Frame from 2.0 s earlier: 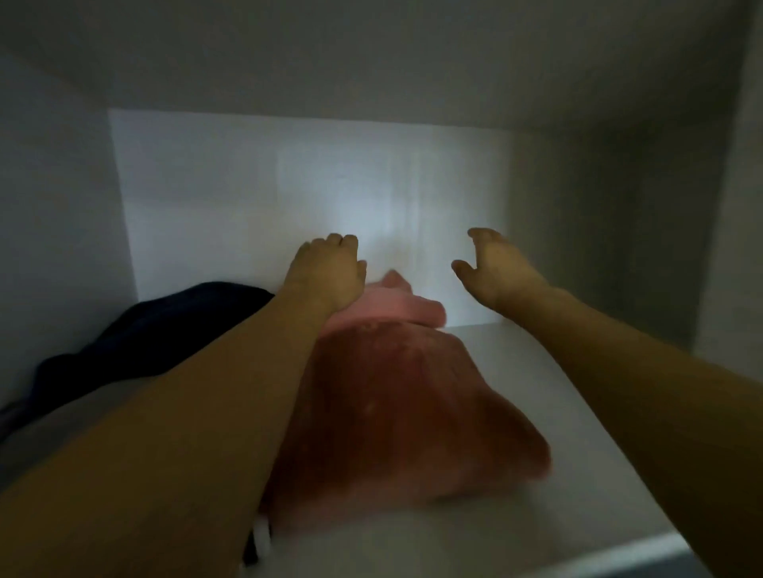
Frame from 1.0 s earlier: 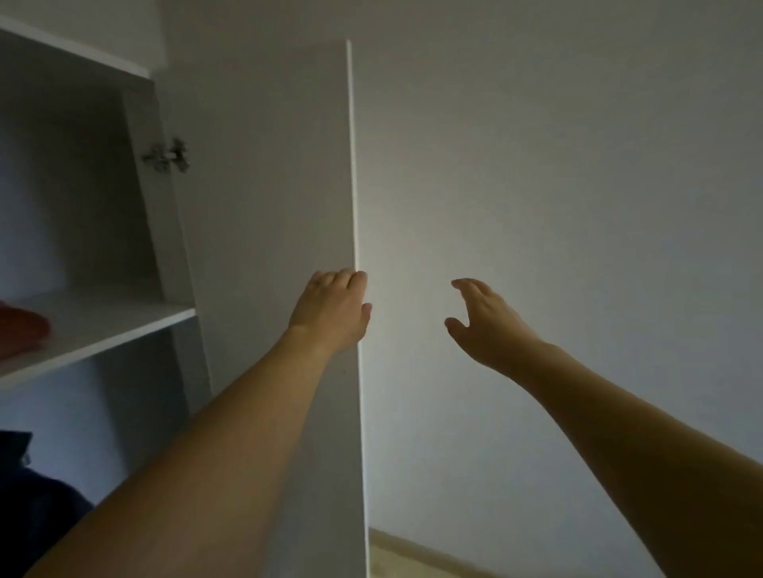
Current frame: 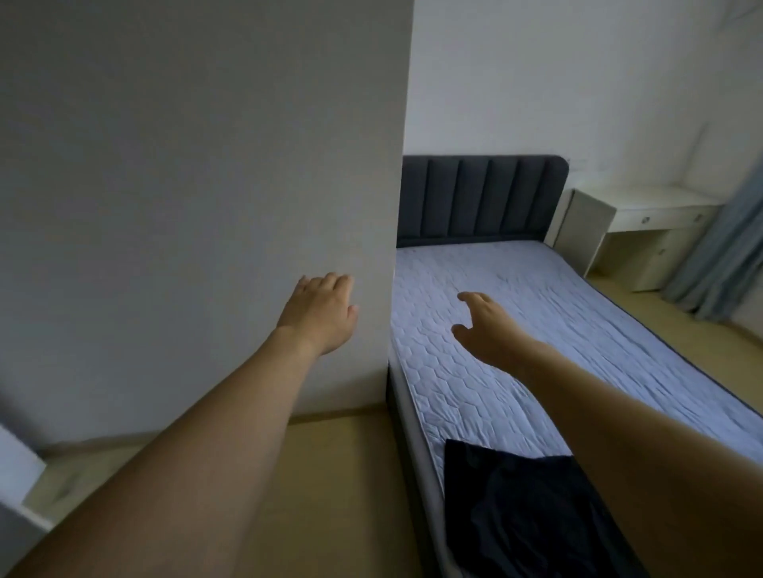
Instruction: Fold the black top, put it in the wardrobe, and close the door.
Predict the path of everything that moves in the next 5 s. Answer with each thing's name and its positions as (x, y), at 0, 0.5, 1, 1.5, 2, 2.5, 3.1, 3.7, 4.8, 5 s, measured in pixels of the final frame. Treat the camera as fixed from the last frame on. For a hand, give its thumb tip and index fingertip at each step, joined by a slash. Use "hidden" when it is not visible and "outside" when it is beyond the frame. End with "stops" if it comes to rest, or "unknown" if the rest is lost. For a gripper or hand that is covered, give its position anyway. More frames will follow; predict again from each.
black top with teddy bear print: (531, 512) (531, 512) (531, 512) (531, 512) (531, 512) (531, 512) (555, 520) (564, 513) (751, 305) outside
left hand: (352, 301)/(346, 275) (525, 357)/(511, 340) (609, 390)/(590, 373) (603, 450)/(592, 437) (577, 474)/(559, 458) (627, 529)/(592, 501) (594, 484)/(588, 478) (609, 460)/(596, 456) outside outside
right hand: (452, 324)/(460, 291) (622, 357)/(619, 334) (712, 394)/(699, 375) (648, 460)/(637, 445) (604, 477)/(601, 461) (636, 505)/(637, 478) (635, 457)/(639, 468) (614, 417)/(616, 422) outside outside

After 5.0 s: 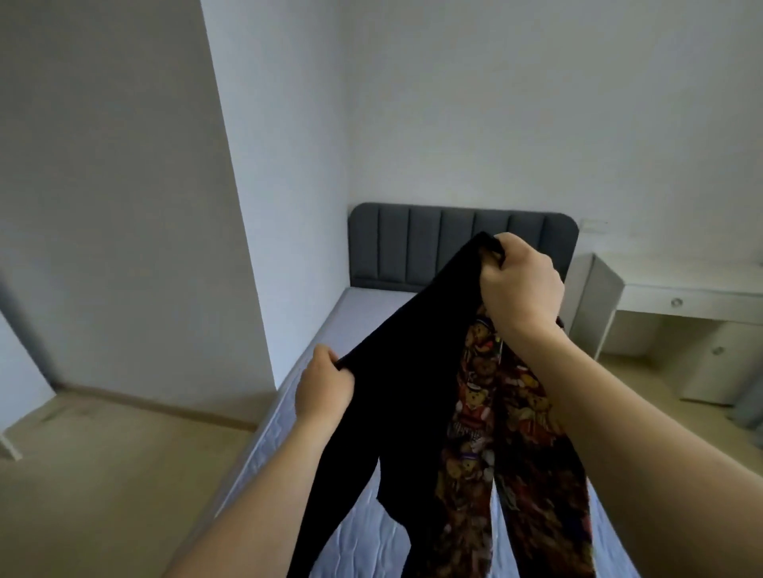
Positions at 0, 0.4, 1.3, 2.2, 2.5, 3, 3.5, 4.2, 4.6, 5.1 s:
black top with teddy bear print: (441, 423) (522, 517) (437, 562) (421, 572) (406, 575) (400, 559) (413, 556) outside outside outside
left hand: (336, 370)/(335, 363) (443, 439)/(426, 397) (401, 528)/(392, 508) (345, 570)/(338, 564) (290, 537)/(299, 529) (298, 569)/(292, 563) (230, 574)/(220, 563) (416, 558)/(411, 534) outside outside
right hand: (491, 247)/(484, 253) (638, 355)/(641, 364) (420, 526)/(427, 504) (394, 548)/(406, 530) (379, 550)/(391, 530) (339, 561)/(345, 535) (341, 564)/(346, 536) (464, 577)/(479, 559) outside/(513, 575) outside

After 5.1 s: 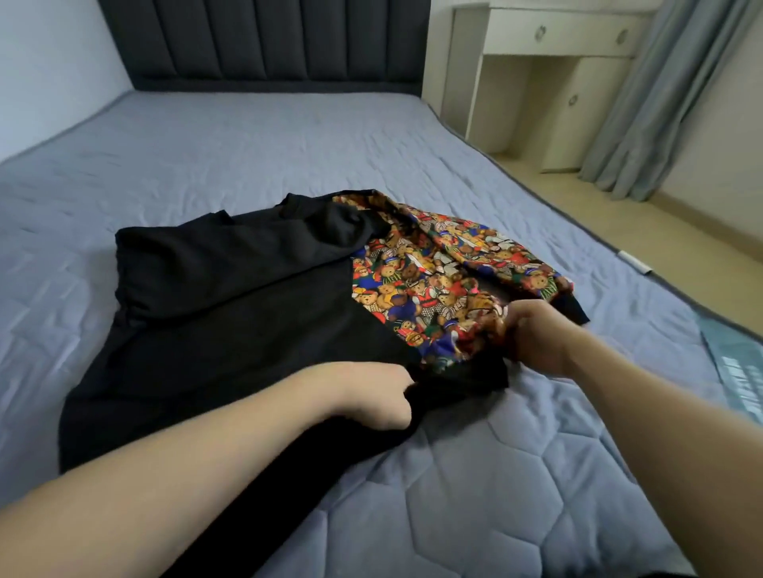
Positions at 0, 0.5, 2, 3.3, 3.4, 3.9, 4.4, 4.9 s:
black top with teddy bear print: (304, 340) (319, 343) (297, 330) (295, 330) (297, 342) (301, 362) (295, 317) (271, 275)
left hand: (395, 409)/(394, 414) (430, 419)/(410, 411) (200, 278)/(178, 273) (251, 289)/(221, 278) (274, 317)/(244, 305) (342, 463)/(335, 443) (227, 331)/(219, 325) (132, 218)/(128, 220)
right hand: (502, 326)/(485, 327) (524, 341)/(552, 353) (328, 247)/(346, 232) (307, 275)/(319, 254) (310, 295)/(321, 270) (372, 374)/(372, 376) (420, 303)/(420, 296) (361, 196)/(363, 191)

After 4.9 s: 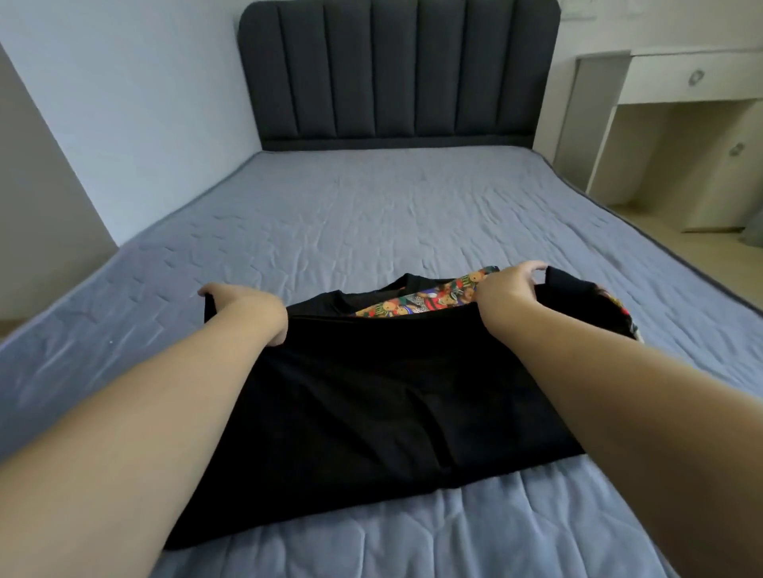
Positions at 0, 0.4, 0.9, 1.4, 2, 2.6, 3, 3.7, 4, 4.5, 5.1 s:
black top with teddy bear print: (393, 399) (387, 381) (384, 387) (372, 376) (215, 271) (93, 116) (372, 547) (288, 487) outside hidden hidden
left hand: (256, 325)/(252, 320) (325, 306)/(311, 299) (277, 333)/(239, 314) (260, 410)/(261, 421) (15, 207)/(7, 200) outside outside (190, 475)/(178, 478) outside unknown
right hand: (510, 305)/(508, 294) (415, 288)/(409, 261) (387, 307)/(399, 290) (260, 333)/(290, 308) (147, 126)/(142, 118) outside (523, 401)/(537, 408) (262, 368)/(303, 352) (6, 157)/(50, 201) unknown

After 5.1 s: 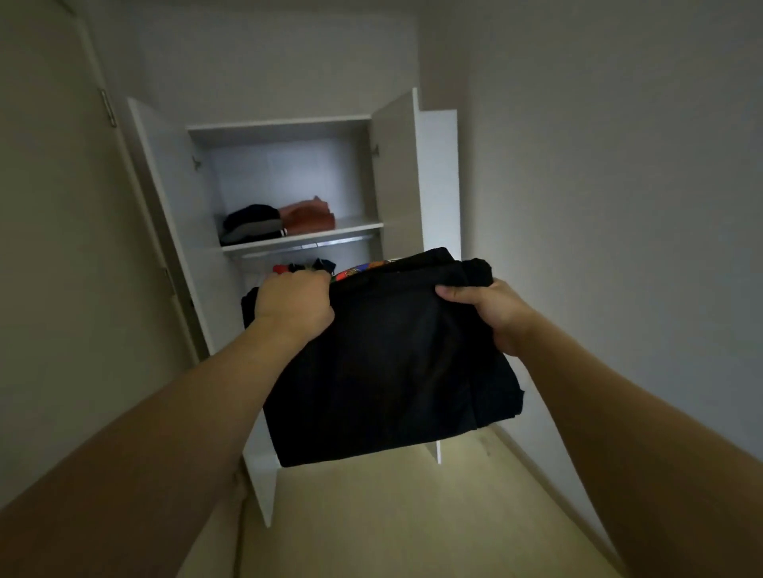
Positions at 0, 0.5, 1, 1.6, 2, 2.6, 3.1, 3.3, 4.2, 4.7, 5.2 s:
black top with teddy bear print: (387, 360) (304, 272) (295, 220) (265, 218) (264, 237) (255, 214) (255, 214) (255, 214) hidden hidden hidden
white wardrobe door: (197, 286) (197, 286) (197, 286) (197, 286) (197, 286) (197, 286) (197, 286) (204, 246) (273, 220) (276, 221) (281, 216)
left hand: (318, 299)/(318, 292) (266, 241)/(265, 240) (265, 191)/(267, 196) (234, 195)/(232, 194) (239, 220)/(237, 224) (229, 218)/(219, 212) (183, 233)/(176, 237) (179, 246)/(179, 252) (306, 216)/(280, 209) (305, 216)/(281, 210) (384, 211)/(369, 201)
right hand: (433, 291)/(439, 285) (324, 231)/(330, 235) (308, 188)/(313, 192) (267, 187)/(273, 193) (279, 217)/(282, 214) (248, 202)/(242, 192) (188, 204)/(161, 199) (182, 209)/(161, 205) (307, 196)/(294, 185) (310, 197)/(298, 185) (389, 165)/(386, 150)

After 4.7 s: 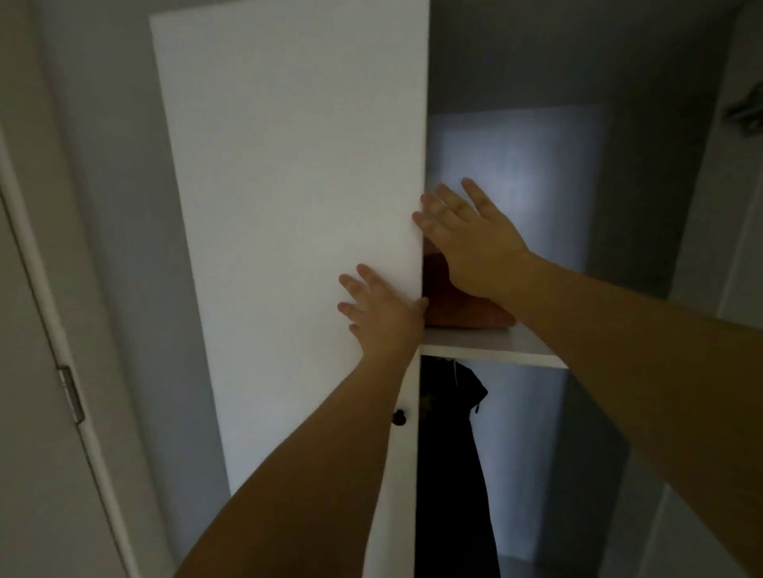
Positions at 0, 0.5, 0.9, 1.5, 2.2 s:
white wardrobe door: (310, 316) (290, 325) stops
white wardrobe door: (721, 524) (721, 524) outside (633, 413) (588, 337)
left hand: (424, 297)/(358, 267) outside unknown

